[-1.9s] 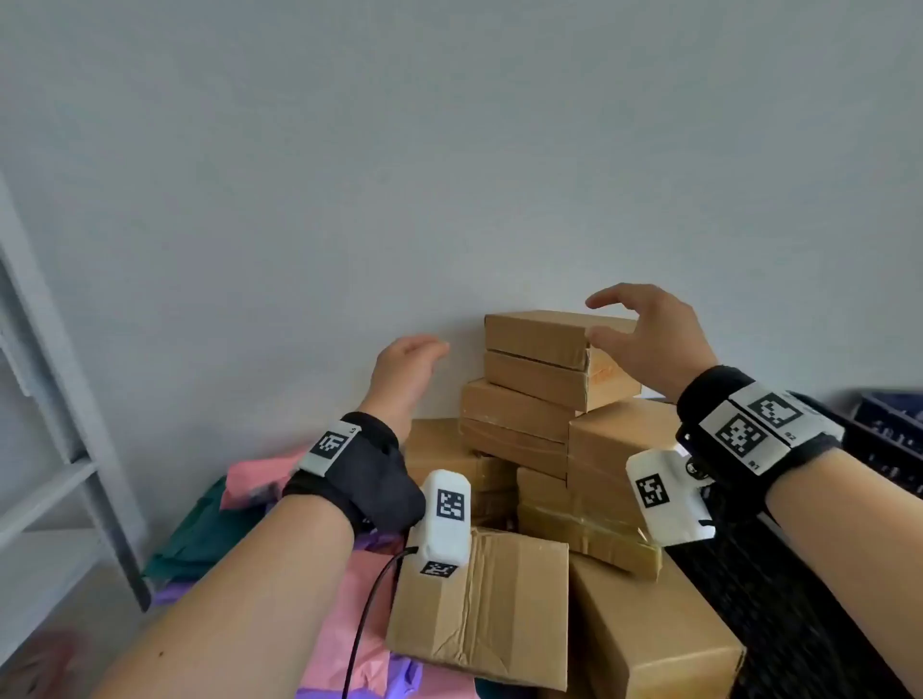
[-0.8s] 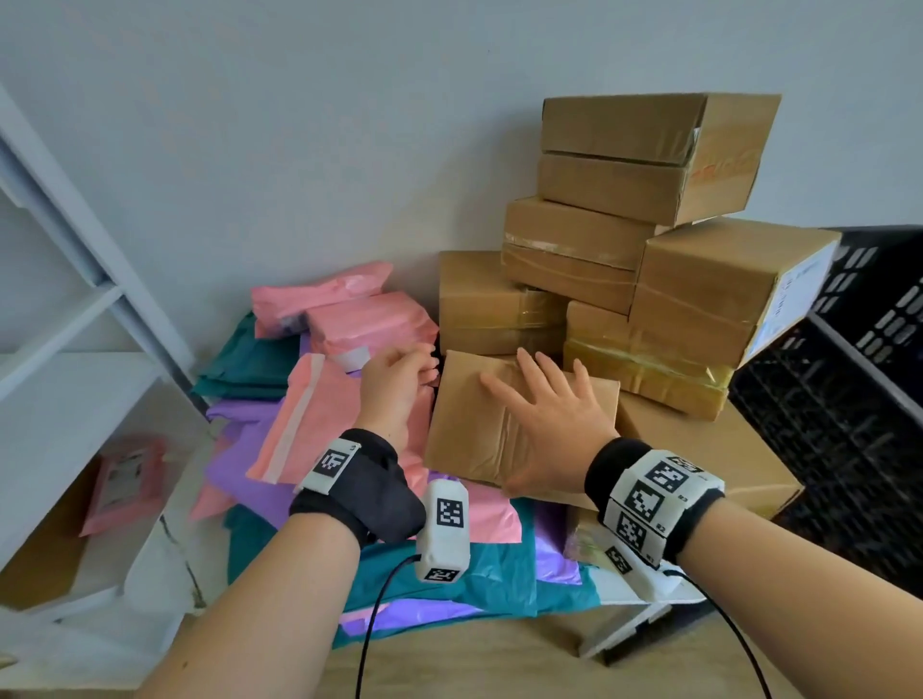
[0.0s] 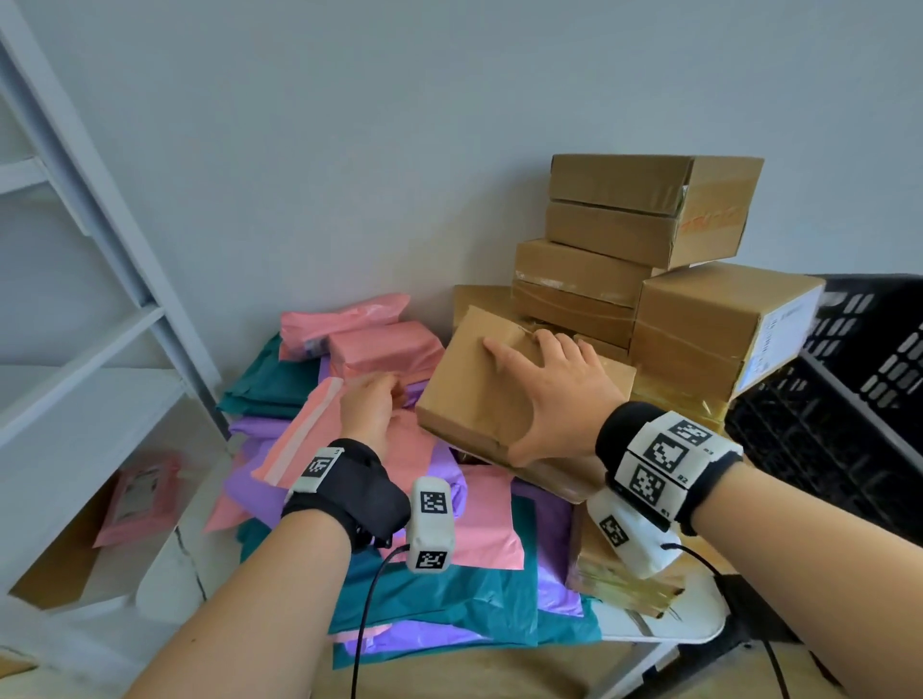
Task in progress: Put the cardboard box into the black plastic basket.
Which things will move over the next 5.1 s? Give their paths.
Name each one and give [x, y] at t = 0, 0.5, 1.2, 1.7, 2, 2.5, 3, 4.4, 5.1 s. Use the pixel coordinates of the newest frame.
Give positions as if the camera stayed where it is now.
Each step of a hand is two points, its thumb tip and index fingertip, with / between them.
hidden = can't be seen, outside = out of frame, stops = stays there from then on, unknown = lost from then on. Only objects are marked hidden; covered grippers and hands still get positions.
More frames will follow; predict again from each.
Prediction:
cardboard box with red-and-white label: [522, 404] [473, 349] [461, 324] [461, 359] [476, 378] [595, 376] outside [896, 355] [774, 403]
left hand: [398, 380]/[405, 378] [397, 352]/[413, 362] [406, 321]/[416, 336] [389, 333]/[402, 348] [411, 316]/[432, 324] [501, 268]/[541, 294] outside [839, 340]/[853, 345] [739, 375]/[727, 378]
right hand: [502, 455]/[488, 335] [474, 351]/[504, 265] [489, 277]/[500, 280] [466, 347]/[506, 282] [519, 372]/[523, 315] [674, 374]/[653, 279] outside [907, 339]/[888, 355] [794, 415]/[768, 402]

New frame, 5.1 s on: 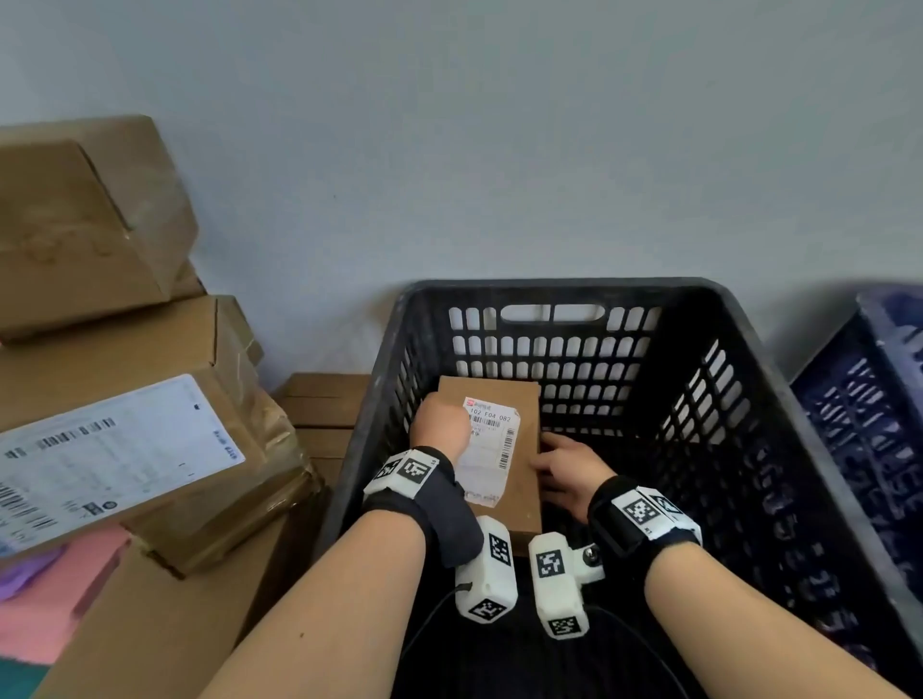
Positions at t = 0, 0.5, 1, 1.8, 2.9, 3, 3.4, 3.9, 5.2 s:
cardboard box with red-and-white label: [490, 454] [490, 454] [479, 472] stops
cardboard box with orange-printed tape: [87, 223] [87, 223] [87, 223] [87, 223] [87, 223] [87, 223] [75, 225] [70, 222] outside
left hand: [446, 416]/[453, 413] [455, 416]/[458, 413] [484, 373]/[495, 370] [158, 428]/[174, 419] outside outside outside outside outside
right hand: [531, 466]/[526, 440] [523, 446]/[538, 432] [565, 385]/[554, 380] [312, 414]/[260, 397] [37, 125]/[8, 103] [47, 144]/[87, 141] [17, 115]/[124, 176] outside/[96, 172] outside

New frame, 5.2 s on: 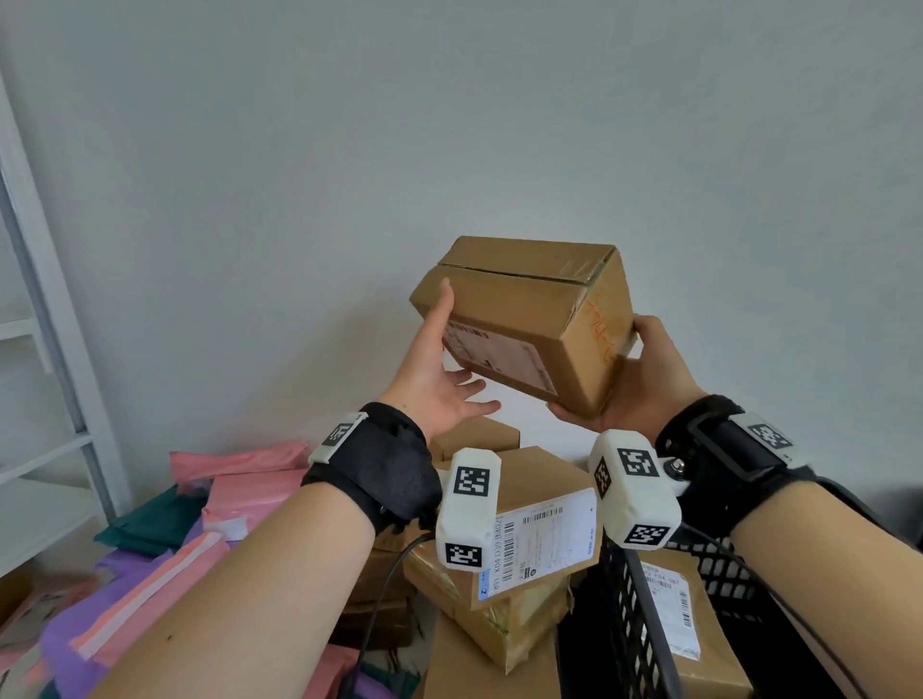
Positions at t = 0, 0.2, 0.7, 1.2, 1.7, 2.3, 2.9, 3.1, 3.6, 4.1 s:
cardboard box with orange-printed tape: [526, 323] [546, 317] [598, 302] [704, 331] [894, 452] outside outside outside outside outside
left hand: [458, 285]/[456, 332] [465, 288]/[465, 326] [555, 284]/[521, 311] [642, 322]/[641, 305] [727, 372]/[766, 378] outside outside outside outside outside
right hand: [616, 317]/[570, 335] [637, 323]/[581, 336] [723, 262]/[659, 310] [787, 303]/[754, 334] outside outside outside outside outside outside

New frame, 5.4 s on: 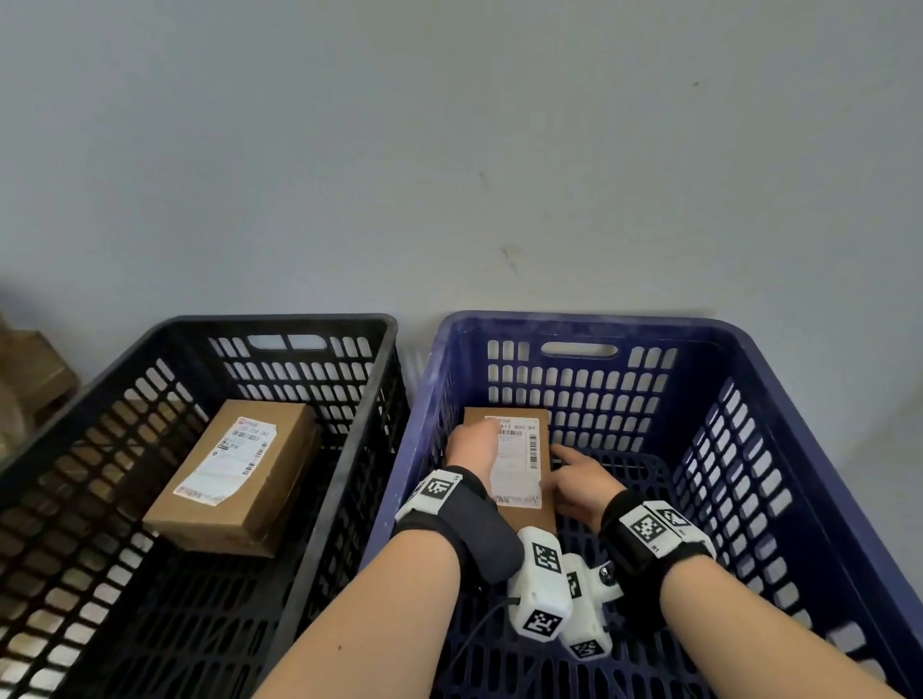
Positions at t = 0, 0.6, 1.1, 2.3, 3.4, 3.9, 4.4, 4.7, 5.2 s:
cardboard box with orange-printed tape: [512, 464] [493, 506] hidden hidden hidden hidden hidden hidden hidden
cardboard box with blue-and-white label: outside outside outside outside outside [94, 365] [172, 424] [162, 425] [147, 432]
left hand: [507, 421]/[510, 434] [443, 290]/[453, 289] outside outside outside outside/[49, 330] [81, 387]/[132, 372] [54, 387]/[130, 374] [38, 388]/[135, 376]
right hand: [548, 491]/[542, 449] [514, 370]/[504, 350] [70, 347]/[45, 334] outside outside [39, 409]/[87, 408] [107, 465]/[182, 430] [117, 464]/[190, 426] [107, 471]/[190, 431]

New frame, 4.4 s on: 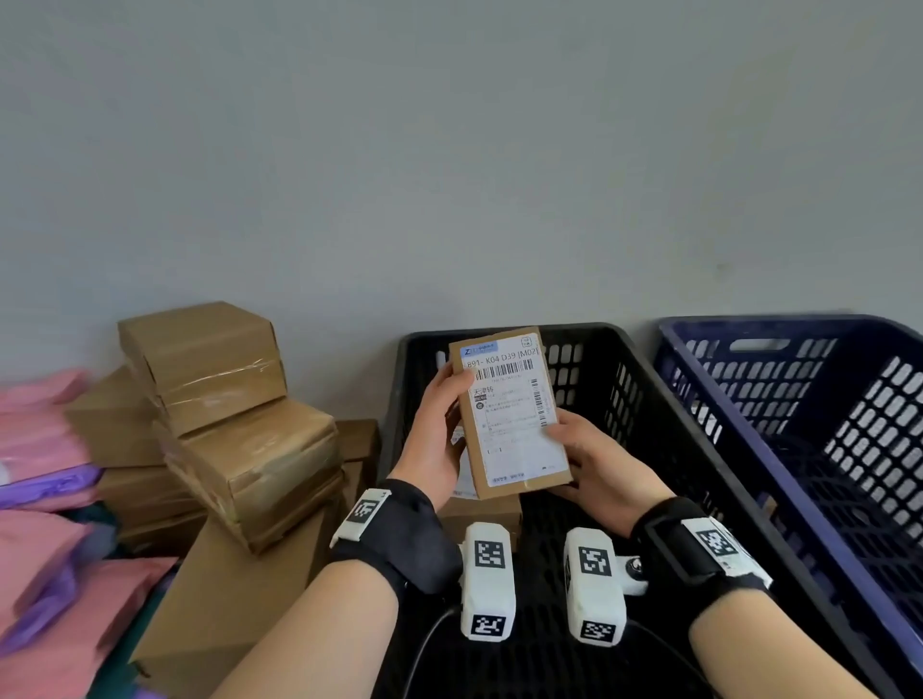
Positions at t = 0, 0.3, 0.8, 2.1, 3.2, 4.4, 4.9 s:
cardboard box with blue-and-white label: [511, 411] [509, 411] [508, 415] [545, 521] [503, 577] [473, 540] [473, 540]
left hand: [474, 376]/[479, 367] [470, 373]/[482, 368] [467, 373]/[482, 370] [509, 467]/[490, 464] [455, 526]/[452, 537] [448, 382]/[460, 391] [256, 283]/[273, 278]
right hand: [541, 432]/[527, 414] [539, 432]/[528, 411] [542, 437]/[530, 415] [559, 482]/[573, 495] [547, 553]/[552, 537] [534, 408]/[518, 399] [398, 332]/[383, 322]

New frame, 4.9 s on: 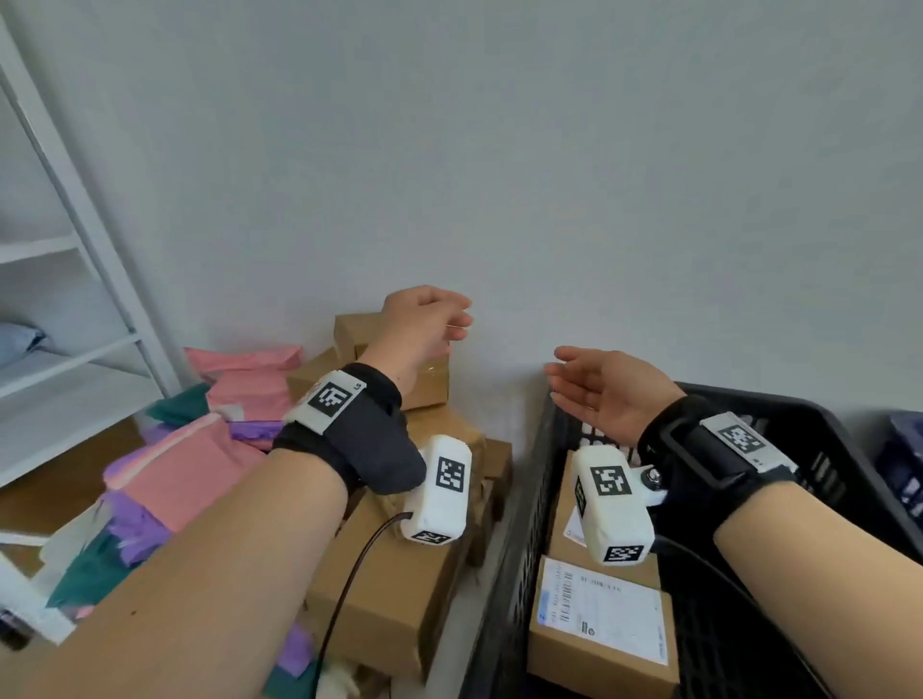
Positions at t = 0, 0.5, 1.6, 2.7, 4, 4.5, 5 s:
clear-taped cardboard box with blue-and-white label: [378, 353] [378, 353] [378, 361] [431, 301] [444, 288] [677, 309] outside
left hand: [456, 304]/[470, 302] [303, 305]/[310, 298] [318, 342]/[326, 329] [387, 254]/[416, 272] [394, 241]/[424, 252] [610, 260]/[628, 273] outside
right hand: [568, 368]/[555, 356] [422, 312]/[418, 309] [357, 353]/[395, 326] [477, 266]/[486, 267] [461, 282]/[479, 276] [714, 316]/[710, 322] outside

